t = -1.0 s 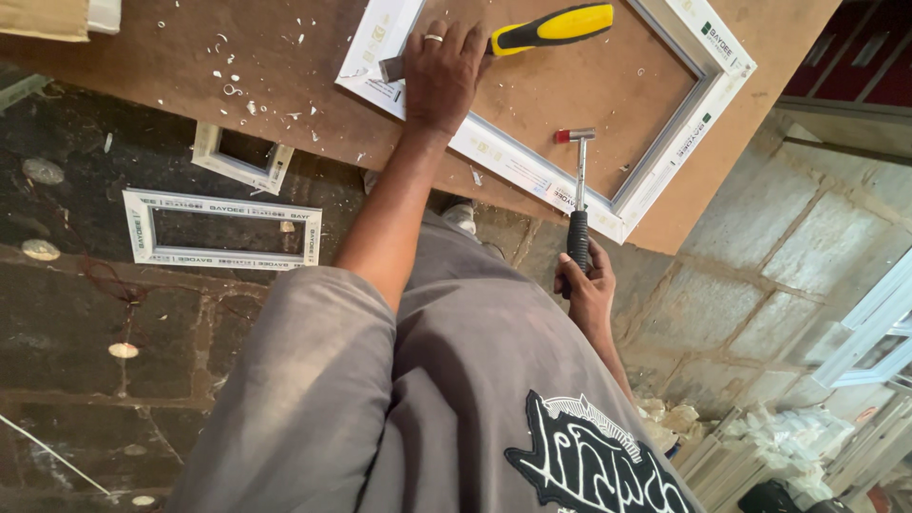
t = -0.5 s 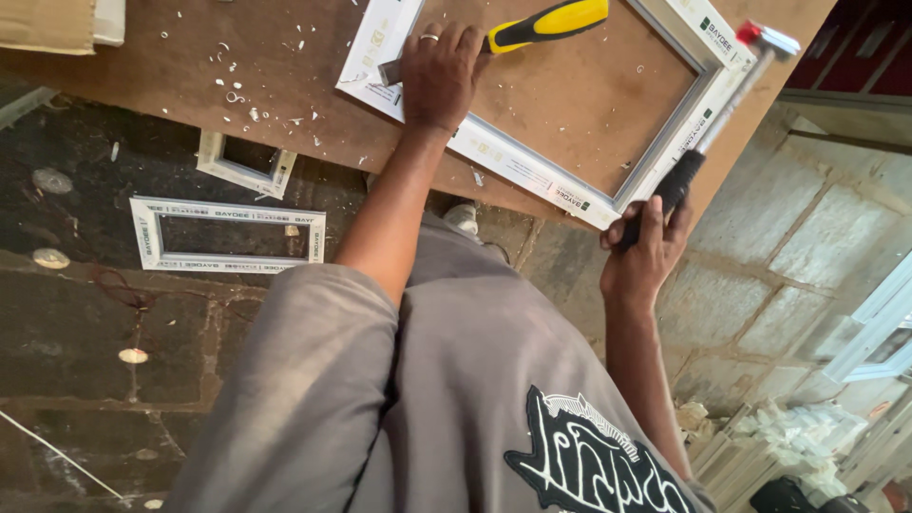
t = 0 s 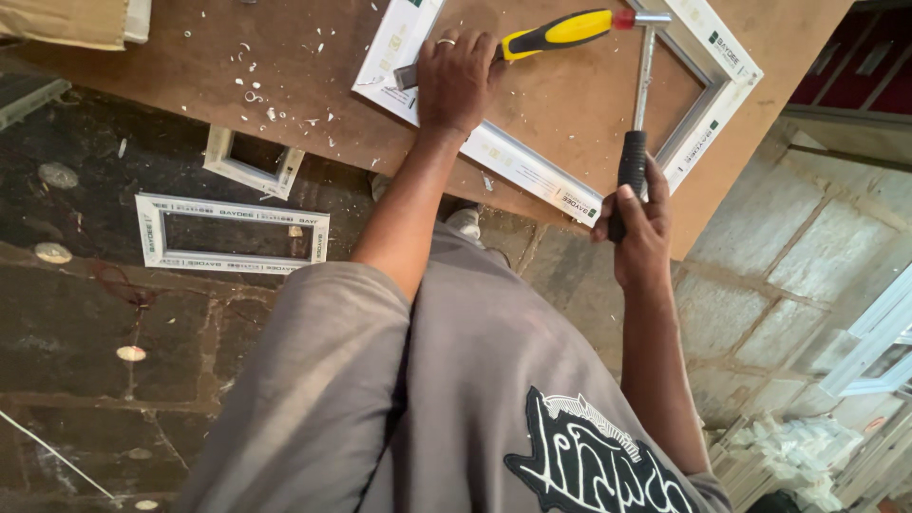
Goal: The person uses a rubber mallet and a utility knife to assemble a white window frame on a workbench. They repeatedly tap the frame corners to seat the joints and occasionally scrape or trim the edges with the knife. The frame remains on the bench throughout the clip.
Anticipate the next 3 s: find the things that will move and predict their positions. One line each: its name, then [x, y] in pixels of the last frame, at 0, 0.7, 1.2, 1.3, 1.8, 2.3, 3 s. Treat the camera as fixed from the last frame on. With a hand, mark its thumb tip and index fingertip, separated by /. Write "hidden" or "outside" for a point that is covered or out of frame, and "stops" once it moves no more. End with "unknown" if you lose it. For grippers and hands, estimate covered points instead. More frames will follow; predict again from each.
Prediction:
red-tipped mallet with black grip: [636, 131] [623, 128] [662, 134] [632, 135] [666, 145] [618, 147] [673, 148]
right hand: [634, 188]/[653, 155] [624, 178]/[637, 149] [635, 182]/[655, 158] [620, 187]/[644, 159] [630, 195]/[658, 170] [613, 201]/[637, 170] [633, 194]/[660, 170]

